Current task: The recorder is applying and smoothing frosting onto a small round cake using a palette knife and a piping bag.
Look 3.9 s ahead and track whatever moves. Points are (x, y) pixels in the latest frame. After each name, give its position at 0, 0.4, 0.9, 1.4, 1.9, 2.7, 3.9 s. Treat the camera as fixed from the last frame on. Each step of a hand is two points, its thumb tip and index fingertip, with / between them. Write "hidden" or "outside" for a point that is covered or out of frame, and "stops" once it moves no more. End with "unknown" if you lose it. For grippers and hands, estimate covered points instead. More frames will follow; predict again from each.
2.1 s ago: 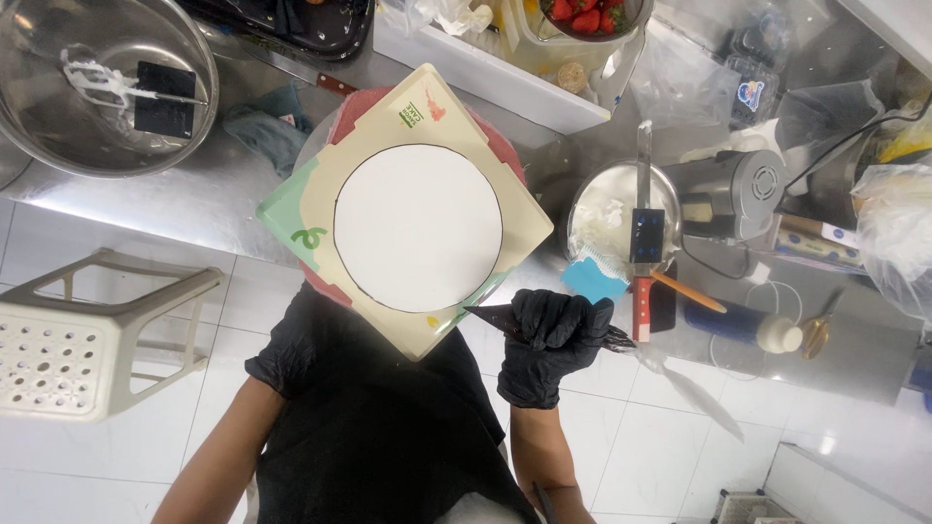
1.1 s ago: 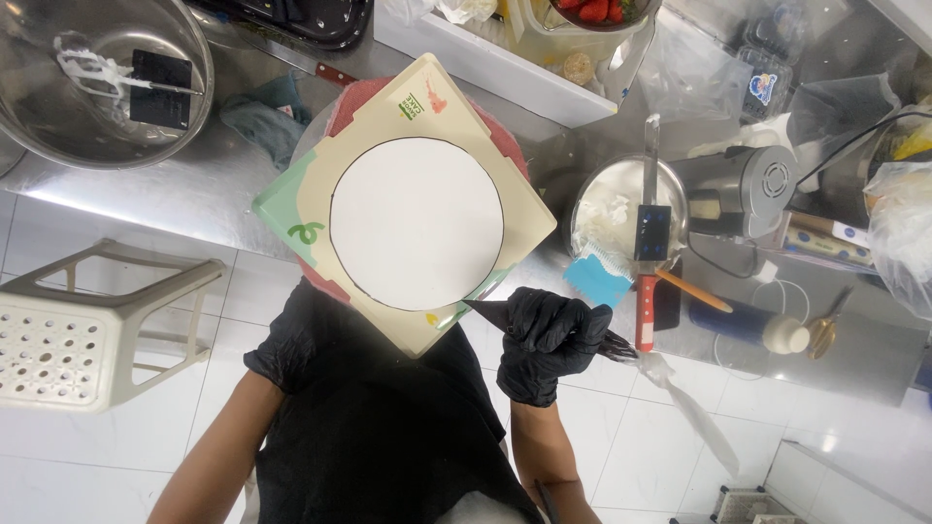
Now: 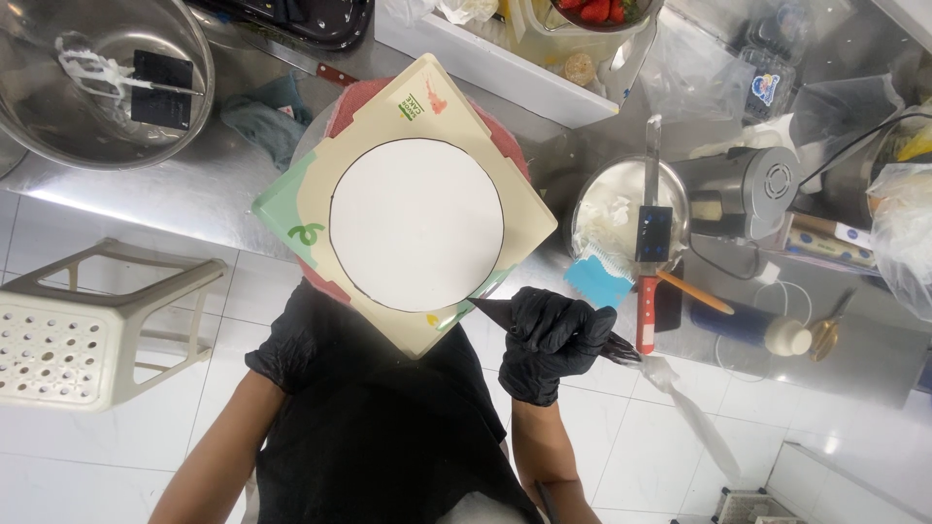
white frosted cake on square board: (415, 223) (413, 226) (408, 215) (408, 194) (411, 187) stops
cake turntable with red mat: (408, 201) (406, 202) (401, 201) (424, 208) (420, 216) (411, 504) (411, 504)
piping bag of dark chocolate: (553, 323) (578, 325) (652, 311) (631, 317) (602, 318) (577, 310) (561, 447)
left hand: (336, 279)/(347, 262) (339, 276)/(342, 255) (252, 251)/(308, 248) (256, 228)/(308, 223) (285, 241)/(327, 255) (293, 254)/(335, 264) unknown
right hand: (612, 314)/(557, 351) (657, 320)/(596, 355) (711, 296)/(686, 309) (710, 294)/(681, 329) (692, 295)/(650, 332) (658, 286)/(610, 326) (603, 436)/(566, 461)

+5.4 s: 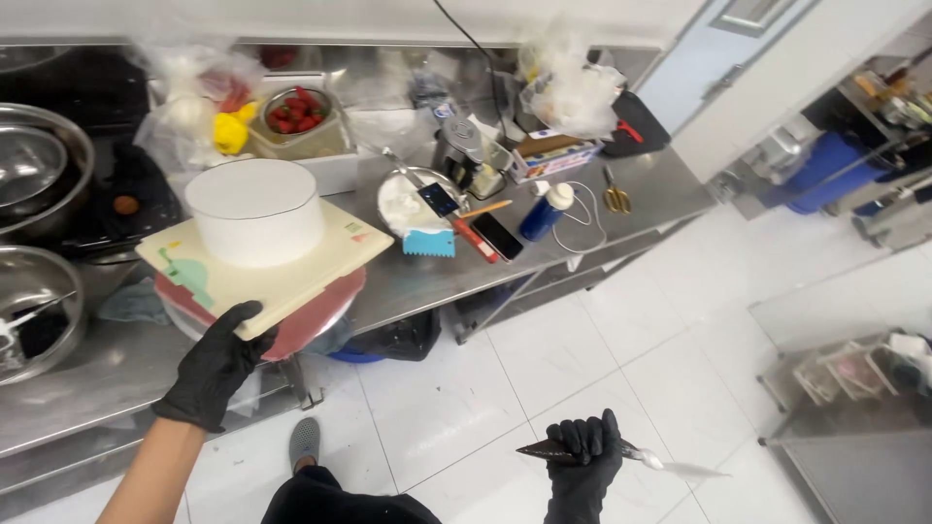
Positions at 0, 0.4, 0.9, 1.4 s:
white frosted cake on square board: (256, 218) (282, 230) (292, 234) (288, 240)
piping bag of dark chocolate: (577, 453) (570, 437) stops
left hand: (249, 312)/(254, 308) (252, 309)/(260, 311) (251, 306)/(262, 310) (255, 326)/(266, 331)
right hand: (610, 414)/(599, 454) (600, 394)/(593, 435) stops

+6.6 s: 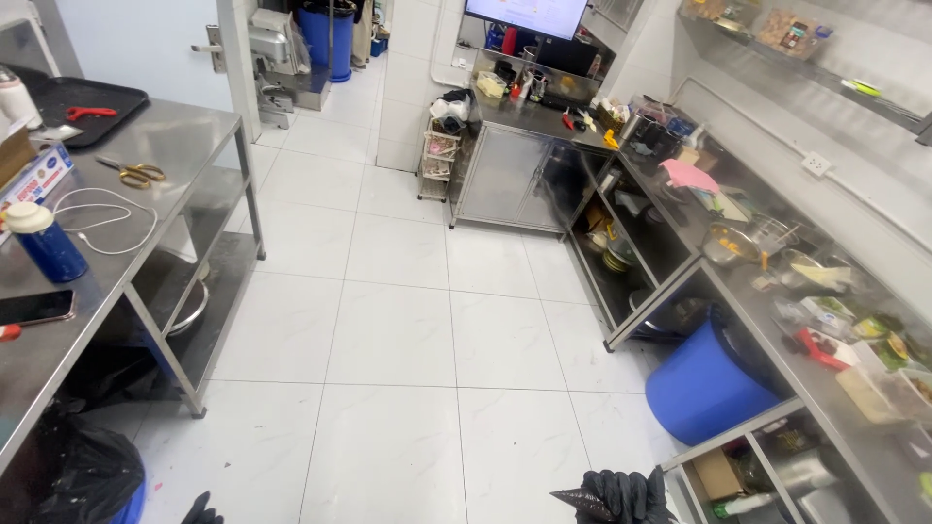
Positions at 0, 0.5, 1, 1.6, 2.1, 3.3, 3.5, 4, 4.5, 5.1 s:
piping bag of dark chocolate: hidden outside outside outside (126, 494) outside outside outside stops
red-handled palette knife: (6, 332) (6, 332) (6, 332) (6, 332) (6, 332) (6, 332) (6, 332) (6, 332) (6, 332) outside

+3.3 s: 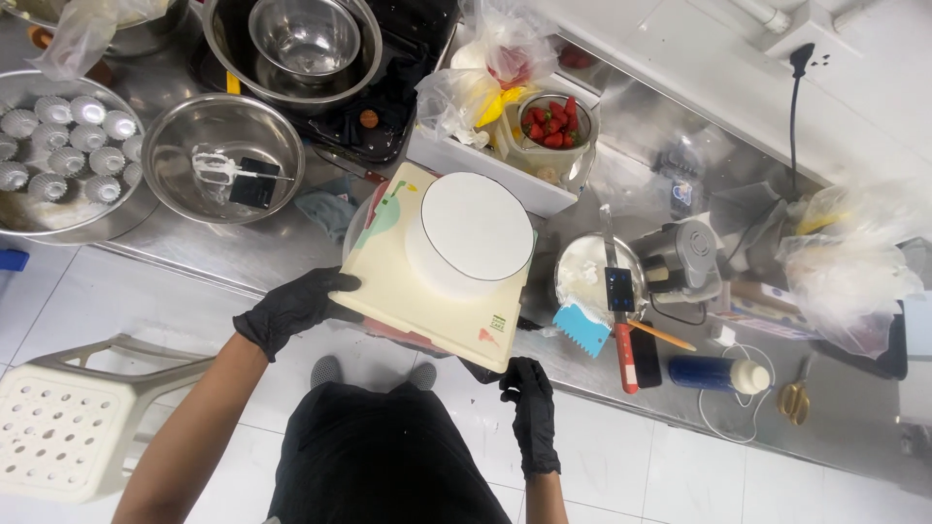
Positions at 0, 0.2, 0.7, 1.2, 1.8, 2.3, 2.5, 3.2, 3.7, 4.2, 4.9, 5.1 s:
white frosted cake on square board: (466, 240) (476, 230) (465, 248) (469, 241) (469, 241) (469, 241) (469, 241) (480, 251) (481, 254) (481, 255) (471, 251) (472, 251)
cake turntable with red mat: (422, 277) (422, 277) (422, 277) (422, 277) (422, 277) (422, 277) (422, 277) (448, 268) (451, 272) (451, 274) (443, 269) (443, 269)
piping bag of dark chocolate: (498, 376) (493, 371) (555, 325) stops
red-handled palette knife: (617, 297) (617, 297) (617, 297) (617, 297) (708, 293) (747, 287) (711, 305) (622, 311) (601, 314) (611, 326) (587, 316) (611, 324)
black square scraper: (619, 288) (619, 288) (619, 288) (625, 292) (657, 307) (666, 311) stops
left hand: (352, 279)/(366, 278) (349, 275)/(364, 273) (338, 302)/(348, 305) (411, 385)/(415, 376) (636, 390)/(636, 391) (630, 428)/(624, 417) (545, 429)/(556, 417) (406, 351)/(405, 338) (384, 321)/(404, 324) (364, 313)/(402, 316) (386, 322)/(414, 324) (364, 315)/(398, 329)
right hand: (522, 363)/(507, 366) (531, 359)/(506, 358) (637, 344)/(641, 334) (619, 301)/(631, 296) (657, 321)/(665, 319) (633, 355)/(657, 320) (606, 378)/(598, 350) (556, 398)/(551, 372) (552, 398)/(564, 361) (572, 406)/(565, 381) (544, 413)/(537, 378) (560, 407)/(553, 380)

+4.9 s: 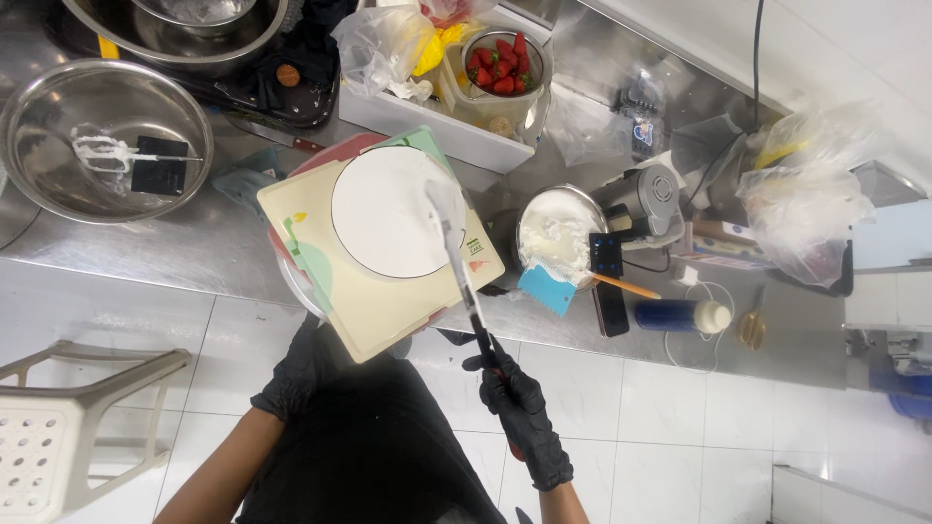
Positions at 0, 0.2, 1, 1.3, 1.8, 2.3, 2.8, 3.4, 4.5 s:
red-handled palette knife: (475, 313) (502, 320) (495, 317) (486, 311) (497, 321) (474, 322) (486, 322) (496, 324) (224, 227)
left hand: (319, 302)/(353, 298) (295, 297)/(336, 306) (286, 299)/(336, 298) (305, 305)/(339, 303) (287, 302)/(336, 307) (306, 302)/(357, 311) (293, 301)/(343, 301) (353, 334)/(338, 297) (203, 250)/(203, 230)
right hand: (490, 376)/(480, 342) (505, 368)/(497, 341) (504, 363)/(490, 345) (494, 356)/(480, 347) (507, 365)/(492, 352) (496, 376)/(481, 358) (502, 367)/(486, 355) (509, 366)/(492, 349) (248, 290)/(240, 248)

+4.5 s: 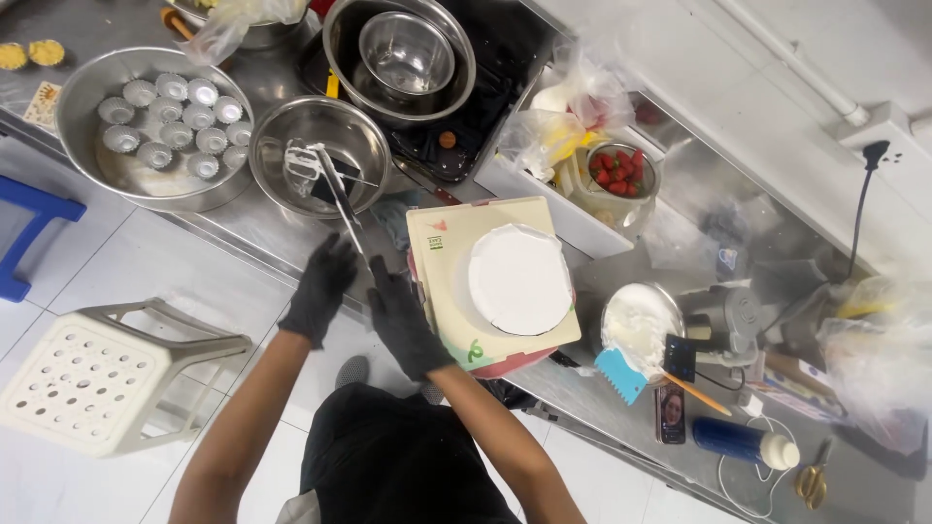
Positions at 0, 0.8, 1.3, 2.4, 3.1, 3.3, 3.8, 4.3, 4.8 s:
red-handled palette knife: (358, 240) (574, 398) (565, 393) (557, 396) (328, 245) (353, 281) (367, 310) (376, 335) (317, 228)
left hand: (335, 254)/(339, 238) (396, 312)/(410, 326) (402, 315)/(429, 333) (416, 328)/(437, 335) (307, 222)/(320, 230) (325, 236)/(327, 221) (330, 249)/(331, 231) (325, 243)/(325, 228) (271, 211)/(282, 204)
right hand: (373, 298)/(379, 262) (571, 442)/(555, 422) (564, 443)/(563, 412) (568, 445)/(559, 416) (339, 302)/(346, 259) (366, 344)/(366, 303) (392, 351)/(377, 343) (394, 363)/(375, 369) (329, 290)/(331, 245)

